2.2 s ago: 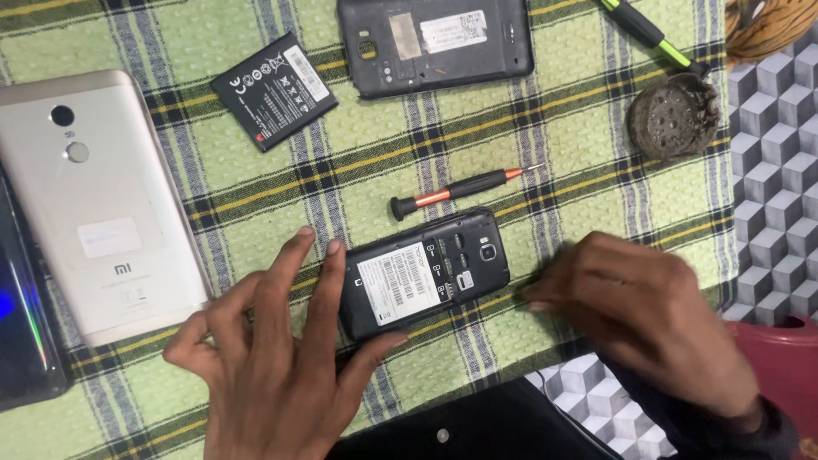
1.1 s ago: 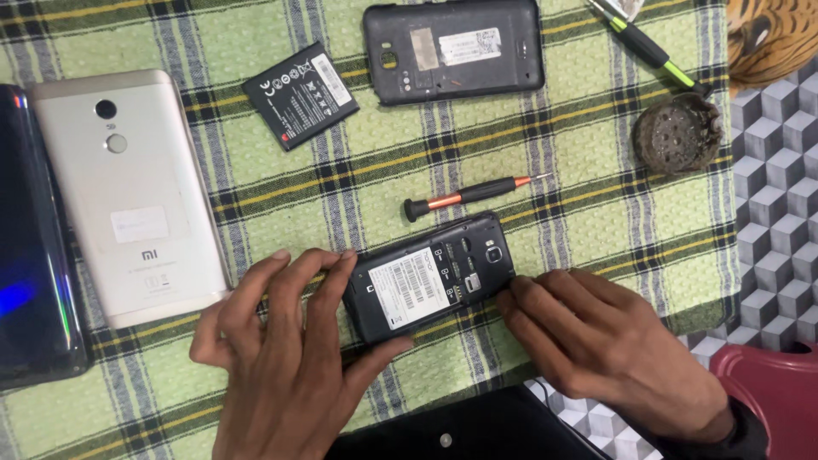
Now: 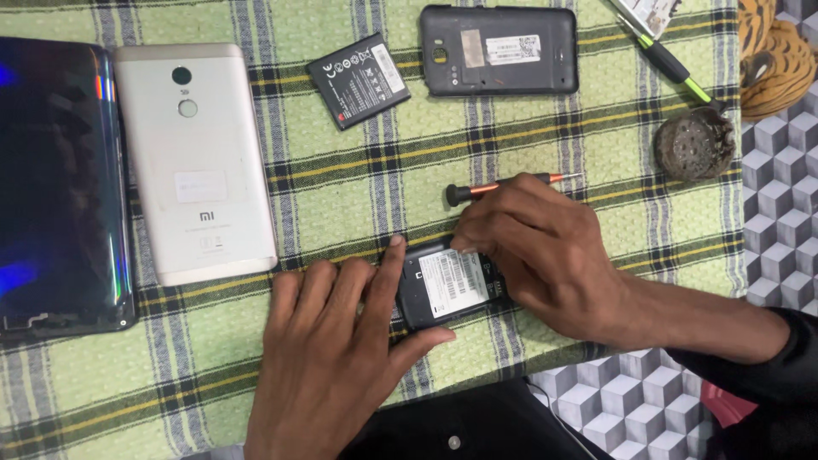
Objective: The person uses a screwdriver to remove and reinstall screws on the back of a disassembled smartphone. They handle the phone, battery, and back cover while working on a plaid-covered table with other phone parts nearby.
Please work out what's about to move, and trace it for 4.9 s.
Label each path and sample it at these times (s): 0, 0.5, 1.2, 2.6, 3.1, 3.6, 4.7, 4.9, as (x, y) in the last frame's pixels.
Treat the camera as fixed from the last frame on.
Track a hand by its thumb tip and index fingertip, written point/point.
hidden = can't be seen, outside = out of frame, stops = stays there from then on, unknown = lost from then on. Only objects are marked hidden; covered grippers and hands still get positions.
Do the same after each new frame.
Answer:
right hand: (492, 230)/(465, 237) (487, 235)/(465, 237) (481, 232)/(466, 232) (506, 225)/(470, 229) (497, 224)/(478, 233) (494, 227)/(474, 230) (475, 234)/(472, 242) (482, 234)/(475, 245)

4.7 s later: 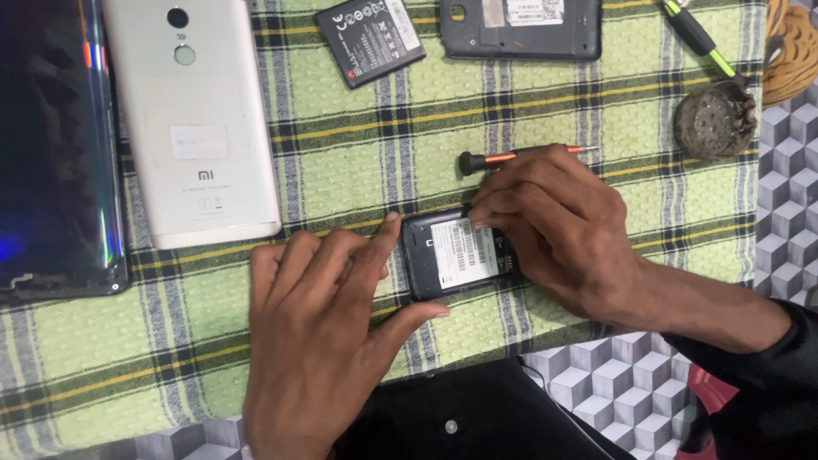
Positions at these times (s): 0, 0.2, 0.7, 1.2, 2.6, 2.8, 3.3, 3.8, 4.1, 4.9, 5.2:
left hand: (444, 320)/(390, 220) (444, 319)/(390, 220) (443, 321)/(390, 228) (447, 319)/(392, 236) (444, 327)/(406, 223) (446, 321)/(401, 219) (441, 320)/(398, 215) (437, 317)/(392, 217) (440, 314)/(396, 216) (445, 320)/(406, 214) (447, 319)/(403, 216)
right hand: (484, 207)/(482, 215) (491, 208)/(484, 218) (501, 208)/(485, 215) (507, 205)/(487, 211) (500, 208)/(478, 215) (507, 206)/(480, 212) (488, 218)/(473, 207) (494, 205)/(482, 211) (498, 206)/(478, 207) (510, 206)/(479, 209) (509, 205)/(480, 206)

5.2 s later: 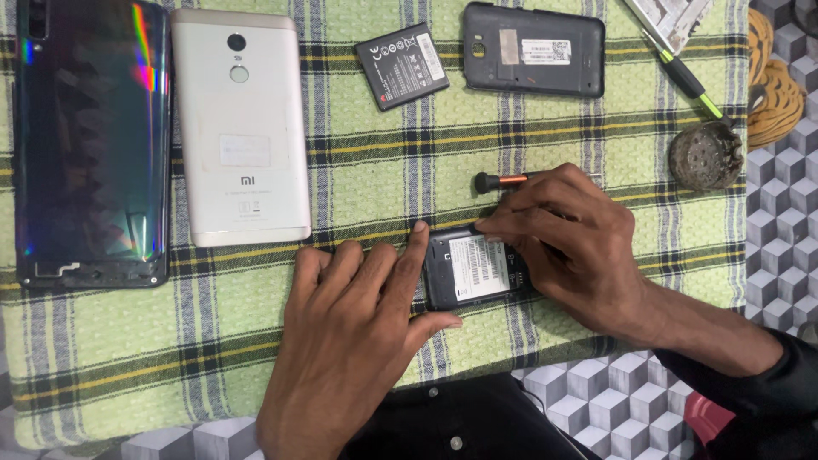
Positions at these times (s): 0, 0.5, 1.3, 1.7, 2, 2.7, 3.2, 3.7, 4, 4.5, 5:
left hand: (453, 333)/(415, 232) (451, 332)/(413, 234) (453, 335)/(412, 237) (451, 330)/(412, 231) (445, 328)/(405, 231) (433, 329)/(400, 231) (428, 332)/(392, 237) (423, 334)/(389, 241) (428, 335)/(392, 240) (424, 335)/(387, 244) (420, 349)/(386, 255)
right hand: (515, 227)/(488, 226) (519, 224)/(493, 228) (527, 219)/(498, 225) (514, 234)/(493, 222) (528, 218)/(496, 219) (625, 116)/(617, 95) (581, 94)/(568, 71) (519, 90)/(507, 76) (519, 84)/(508, 66) (573, 146)/(561, 164) (567, 257)/(554, 264)

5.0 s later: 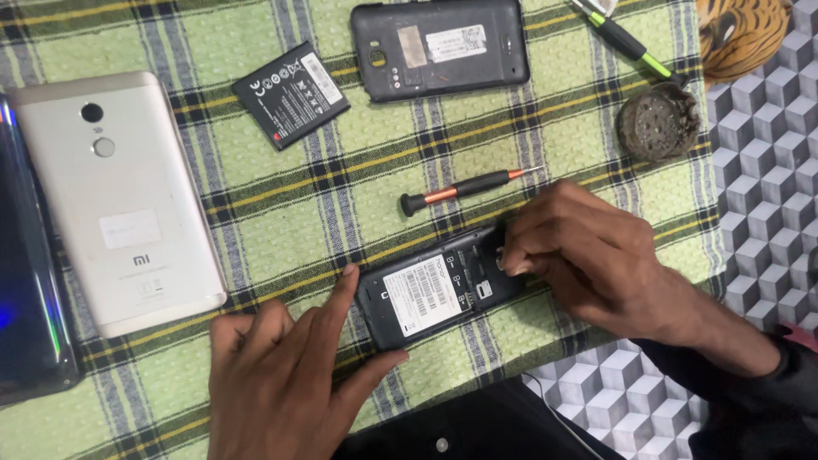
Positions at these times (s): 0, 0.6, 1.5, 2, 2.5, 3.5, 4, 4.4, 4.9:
left hand: (394, 364)/(342, 275) (397, 366)/(345, 276) (404, 364)/(350, 268) (406, 357)/(353, 260) (408, 355)/(350, 265) (401, 349)/(347, 263) stops
right hand: (531, 244)/(516, 256) (502, 275)/(492, 283) (511, 279)/(492, 270) (507, 277)/(495, 267) (507, 266)/(487, 254) (507, 261)/(491, 254) (504, 277)/(491, 265) (509, 265)/(492, 260) (521, 249)/(499, 252)

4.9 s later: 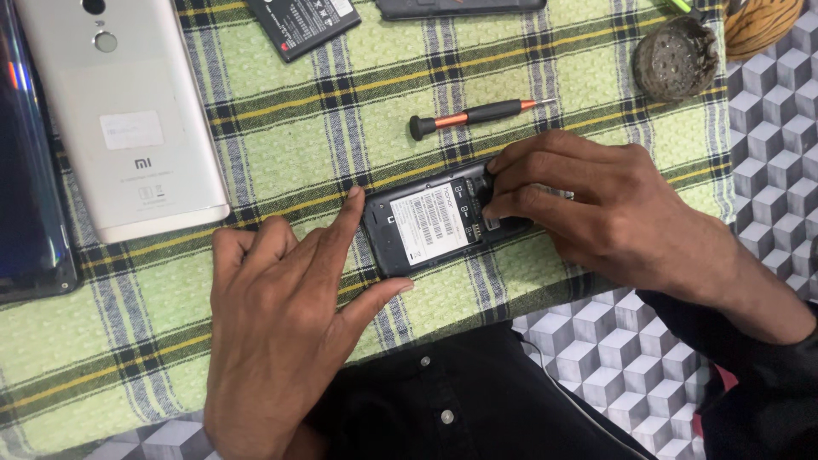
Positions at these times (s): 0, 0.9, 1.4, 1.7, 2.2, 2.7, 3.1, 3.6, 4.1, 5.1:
orange and black precision screwdriver: (482, 114) (482, 114) (482, 114) (482, 114) (482, 114) (482, 114) (482, 114) (482, 114) (482, 114) (704, 180)
left hand: (403, 293)/(349, 200) (405, 292)/(351, 198) (404, 294)/(352, 198) (406, 292)/(352, 198) (400, 293)/(346, 200) (400, 295)/(346, 200) (396, 299)/(340, 201) (380, 319)/(330, 231) (374, 336)/(325, 244) (395, 324)/(344, 231)
right hand: (526, 200)/(504, 202) (525, 216)/(503, 211) (512, 226)/(492, 214) (513, 231)/(491, 216) (538, 207)/(504, 205) (509, 227)/(485, 211) (578, 151)/(583, 130) (618, 149)/(626, 138) (567, 144)/(560, 117) (643, 193)/(745, 118)

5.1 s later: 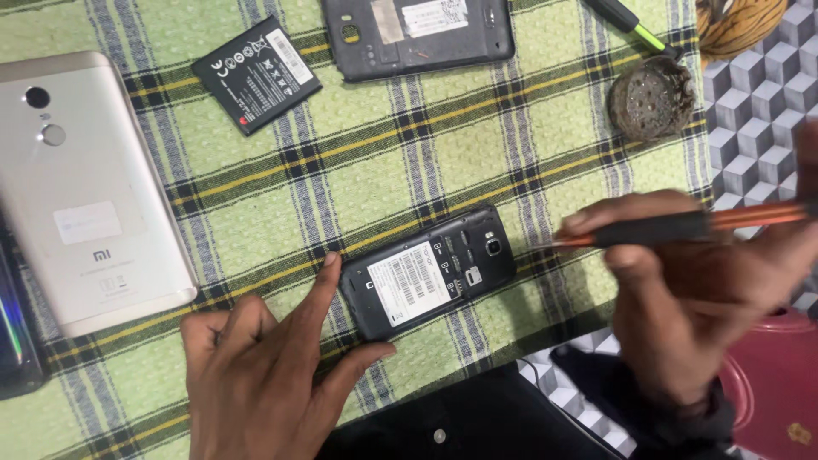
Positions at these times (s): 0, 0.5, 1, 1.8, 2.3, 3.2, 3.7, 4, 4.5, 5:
orange and black precision screwdriver: (684, 227) (565, 233) (581, 245) (572, 245) (568, 250) (568, 247) (568, 261) (545, 263) (522, 264) (526, 304)
left hand: (383, 364)/(326, 272) (387, 353)/(341, 254) (388, 348)/(340, 253) (387, 351)/(338, 249) (387, 357)/(339, 253) (392, 355)/(335, 260) (391, 347)/(334, 251) (404, 358)/(332, 256) (537, 279)/(502, 249) (482, 296)/(485, 218)
right hand: (625, 229)/(726, 154) (525, 241)/(670, 168) (533, 249)/(662, 196) (527, 250)/(644, 202) (528, 254)/(649, 203) (525, 250)/(645, 191) (530, 246)/(651, 225) (525, 253)/(623, 224) (538, 261)/(571, 244) (558, 293)/(556, 271)

